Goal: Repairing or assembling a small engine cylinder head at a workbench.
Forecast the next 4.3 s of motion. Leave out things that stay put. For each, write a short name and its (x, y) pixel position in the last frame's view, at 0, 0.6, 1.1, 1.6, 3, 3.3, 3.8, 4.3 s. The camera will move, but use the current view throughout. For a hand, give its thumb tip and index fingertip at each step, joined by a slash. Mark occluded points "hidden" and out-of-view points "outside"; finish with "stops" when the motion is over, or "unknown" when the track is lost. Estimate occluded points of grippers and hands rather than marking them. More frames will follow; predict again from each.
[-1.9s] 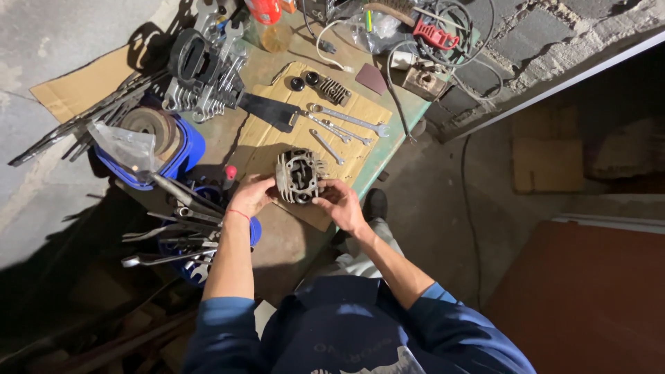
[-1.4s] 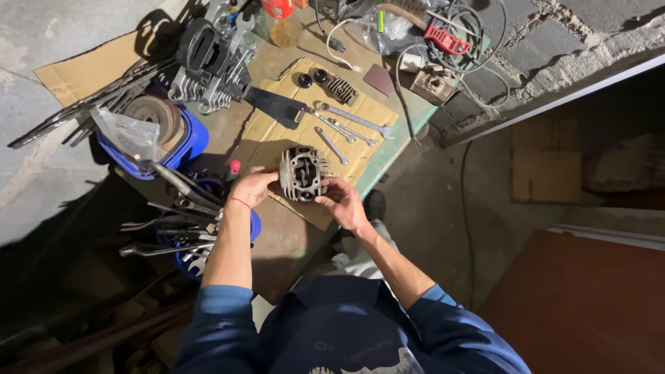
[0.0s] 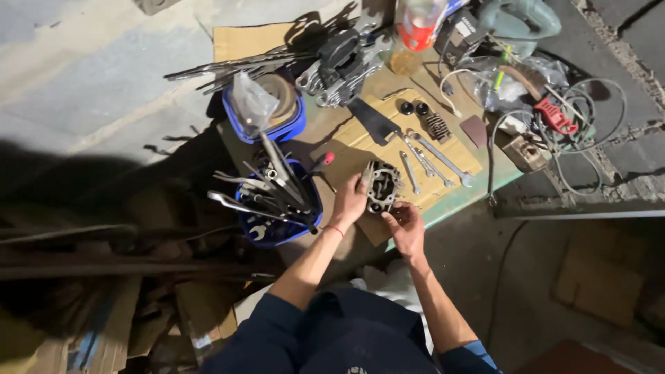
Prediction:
finned metal cylinder head: (381, 187) (374, 171) (383, 174) (366, 184) (355, 184) (354, 183) (357, 187) (360, 188)
screwdriver with black and red handle: (320, 165) (307, 159) (412, 147) (416, 229) (408, 233) (400, 219) (400, 209) (401, 206)
left hand: (361, 181)/(360, 179) (380, 196)/(371, 184) (400, 192)/(372, 156) (367, 181)/(355, 146) (367, 158)/(363, 160) (368, 159)/(365, 159) (376, 165)/(365, 162) (378, 168)/(367, 160)
right hand: (383, 215)/(393, 206) (315, 165)/(306, 140) (423, 154)/(427, 147) (418, 227)/(418, 225) (406, 233)/(407, 231) (402, 226)/(408, 221) (402, 217)/(410, 209) (402, 212)/(409, 203)

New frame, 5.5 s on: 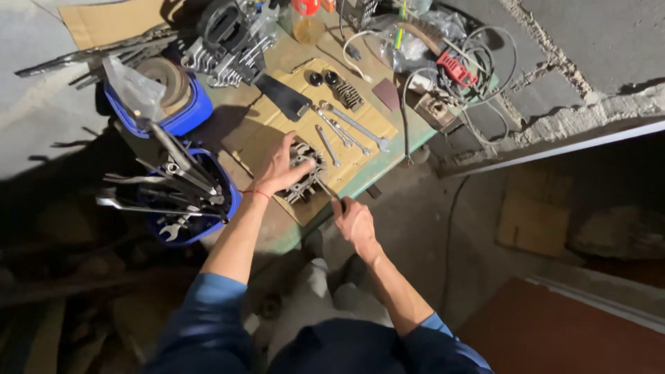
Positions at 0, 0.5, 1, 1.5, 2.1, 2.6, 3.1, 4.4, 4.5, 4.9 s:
left hand: (310, 161)/(298, 133) (304, 139)/(303, 145) stops
right hand: (333, 196)/(341, 205) (331, 195)/(336, 204) (331, 195)/(336, 207) (331, 196)/(337, 205) (333, 198)/(338, 208) (333, 198)/(337, 208) (331, 199)/(337, 213) stops

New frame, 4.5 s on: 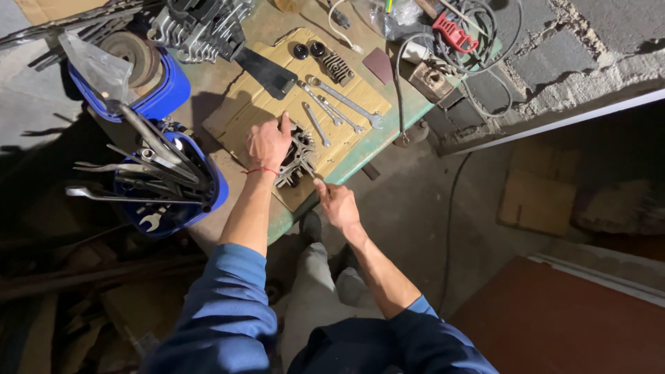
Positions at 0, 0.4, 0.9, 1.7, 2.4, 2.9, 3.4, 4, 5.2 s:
left hand: (286, 115)/(284, 126) (286, 114)/(285, 124) (287, 113)/(283, 124) (284, 114)/(282, 124) (288, 113)/(286, 124) (288, 115)/(285, 125) (288, 113)/(285, 127) (289, 155)/(289, 119) (296, 123)/(282, 130)
right hand: (315, 181)/(322, 196) (315, 182)/(320, 198) (317, 180)/(322, 190) (310, 179)/(310, 176) (306, 165)/(307, 173) (304, 166)/(305, 172) (305, 169)/(304, 173) (304, 168)/(307, 175) (308, 165)/(310, 172)

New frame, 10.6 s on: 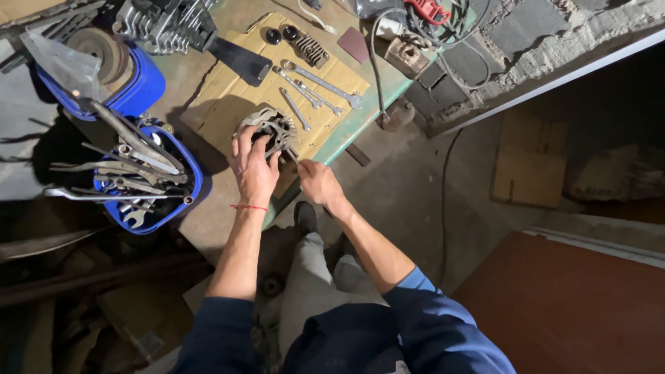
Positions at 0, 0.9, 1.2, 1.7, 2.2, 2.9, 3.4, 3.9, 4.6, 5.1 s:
screwdriver with black and red handle: (306, 170) (302, 167) (303, 173) (304, 169) (304, 168) (304, 167) (323, 176) (308, 169) (311, 169) (314, 167)
left hand: (280, 155)/(269, 140) (280, 158)/(268, 140) (278, 159)/(268, 142) (281, 157)/(266, 141) (281, 156)/(266, 139) (281, 156)/(266, 140) (279, 145)/(255, 128) (256, 174)/(239, 155) (262, 166)/(247, 149) (261, 165)/(247, 150)
right hand: (300, 166)/(297, 165) (298, 170)/(297, 167) (296, 170)/(295, 165) (297, 161)/(296, 165) (299, 163)/(299, 168) (300, 162)/(301, 165) (302, 161)/(306, 168) (295, 139)/(292, 143) (295, 143)/(298, 147) (296, 145)/(298, 150)

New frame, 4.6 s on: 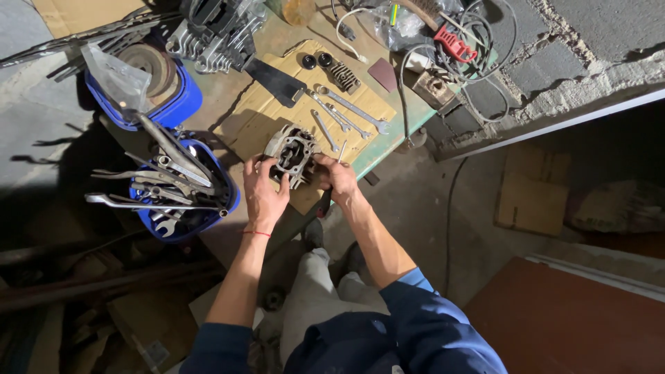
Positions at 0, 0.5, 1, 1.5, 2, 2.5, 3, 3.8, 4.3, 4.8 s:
finned metal cylinder head: (291, 155) (291, 155) (291, 155) (290, 154) (289, 153) (293, 152) (282, 140) (282, 140) (281, 148) (284, 159)
screwdriver with black and red handle: (331, 182) (334, 180) (336, 179) (340, 180) (347, 181) (344, 180) (339, 168) (316, 145) (358, 175) (347, 142)
short metal rocker shaft: hidden hidden (313, 167) (314, 166) (327, 164) (329, 174) (305, 160) (278, 139) (334, 154) (328, 119)
left hand: (287, 176)/(274, 159) (286, 176)/(274, 160) (285, 176)/(273, 161) (285, 176)/(273, 161) (285, 176)/(274, 161) (288, 173)/(274, 156) (295, 165)/(293, 152) (266, 139)/(266, 124) (283, 160)/(260, 120) (280, 149)/(266, 132)
right hand: (318, 156)/(320, 159) (318, 158)/(320, 163) (318, 159)/(320, 162) (320, 163)/(325, 163) (335, 165)/(332, 164) (336, 173)/(331, 169) (313, 168)/(317, 161) (291, 150)/(297, 145) (337, 159)/(341, 159) (332, 126)/(338, 126)

